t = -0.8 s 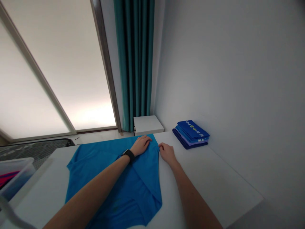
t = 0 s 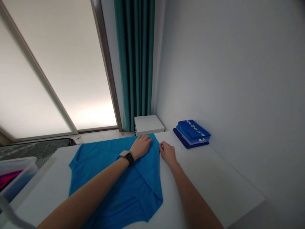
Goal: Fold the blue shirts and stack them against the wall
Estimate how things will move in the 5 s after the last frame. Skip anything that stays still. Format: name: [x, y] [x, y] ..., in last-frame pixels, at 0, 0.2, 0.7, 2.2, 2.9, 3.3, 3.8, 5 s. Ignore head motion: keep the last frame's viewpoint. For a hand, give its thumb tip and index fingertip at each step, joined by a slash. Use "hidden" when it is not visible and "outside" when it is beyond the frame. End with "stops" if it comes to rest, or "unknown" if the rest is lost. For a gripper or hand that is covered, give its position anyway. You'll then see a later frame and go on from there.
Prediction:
left hand: [149, 144]/[153, 142] [158, 160]/[162, 152] [151, 147]/[153, 145] [150, 140]/[148, 140] [139, 147]/[133, 151] [134, 148]/[130, 153] [142, 154]/[144, 149] [136, 180]/[141, 164]
right hand: [161, 146]/[160, 147] [161, 146]/[159, 147] [161, 146]/[160, 146] [148, 159]/[152, 148] [148, 159]/[152, 149] [147, 160]/[151, 149] [162, 150]/[156, 144] [145, 174]/[146, 159]

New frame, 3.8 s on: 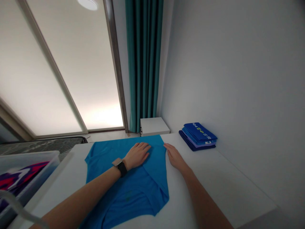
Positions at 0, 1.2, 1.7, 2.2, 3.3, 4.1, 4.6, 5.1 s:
left hand: [149, 153]/[151, 148] [144, 177]/[148, 163] [140, 172]/[141, 159] [141, 185]/[147, 169] [103, 191]/[110, 172] [88, 170]/[91, 160] [83, 168]/[90, 160] [80, 166]/[87, 158]
right hand: [169, 151]/[162, 145] [153, 172]/[153, 158] [164, 201]/[159, 181] [171, 199]/[167, 205] [141, 183]/[143, 166] [142, 181]/[145, 164] [88, 184]/[91, 169] [81, 189]/[87, 170]

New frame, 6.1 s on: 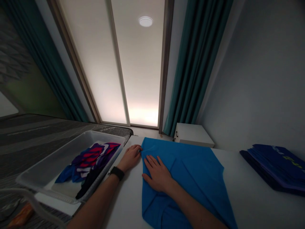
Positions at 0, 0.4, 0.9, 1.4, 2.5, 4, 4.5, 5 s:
left hand: [139, 153]/[142, 151] [139, 153]/[141, 153] [138, 154]/[142, 152] [142, 152]/[142, 153] [142, 152]/[141, 154] [141, 151]/[141, 150] [141, 151]/[141, 148] [150, 162]/[149, 151]

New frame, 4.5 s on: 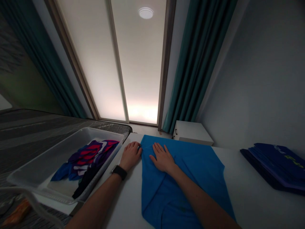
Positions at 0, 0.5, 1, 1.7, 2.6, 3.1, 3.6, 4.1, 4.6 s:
left hand: [141, 149]/[141, 146] [150, 160]/[149, 149] [149, 161]/[149, 149] [167, 189]/[173, 170] [167, 185]/[173, 168] [195, 176]/[196, 161] unknown
right hand: [150, 154]/[153, 145] [151, 155]/[153, 145] [165, 152]/[163, 146] [186, 158]/[182, 159] [190, 167]/[186, 155] [202, 170]/[199, 158] [211, 170]/[211, 159] [207, 196]/[202, 174] [205, 193]/[199, 173]

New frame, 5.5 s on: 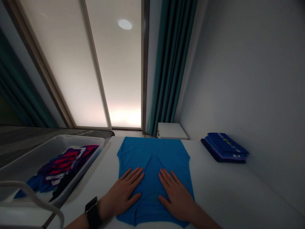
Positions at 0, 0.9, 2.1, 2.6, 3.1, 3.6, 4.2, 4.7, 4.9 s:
bright blue long-sleeved shirt: [154, 170] [154, 172] [153, 176] [153, 176] [153, 177] [154, 175] [154, 175] [154, 175] [154, 172]
left hand: [140, 195]/[147, 174] [145, 162]/[147, 151] [148, 164]/[149, 154] [148, 168]/[149, 156] [148, 167]/[148, 156] [141, 160]/[141, 151] [135, 158]/[137, 152] [123, 144]/[126, 143] [125, 139]/[128, 137]
right hand: [160, 196]/[158, 174] [161, 160]/[161, 151] [159, 162]/[160, 153] stops

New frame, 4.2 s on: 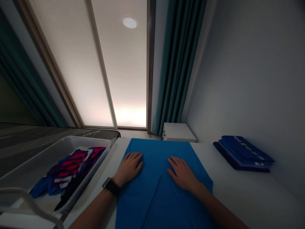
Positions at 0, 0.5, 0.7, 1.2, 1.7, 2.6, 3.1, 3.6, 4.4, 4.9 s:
bright blue long-sleeved shirt: [162, 182] [162, 182] [162, 177] [162, 176] [161, 176] [162, 177] [162, 177] [162, 175] [161, 177] [162, 174]
left hand: [143, 162]/[144, 155] [130, 146]/[132, 145] [131, 140]/[134, 139] [133, 138]/[134, 139] [136, 138]/[136, 138] [147, 154]/[148, 152] [147, 155]/[148, 154] stops
right hand: [167, 168]/[168, 158] [158, 165]/[155, 159] [158, 164]/[156, 159] [159, 164]/[156, 159] [159, 164]/[156, 159] [160, 164]/[155, 159] [159, 164]/[155, 159] [178, 146]/[173, 145] [188, 141]/[184, 139] [180, 160]/[176, 160]

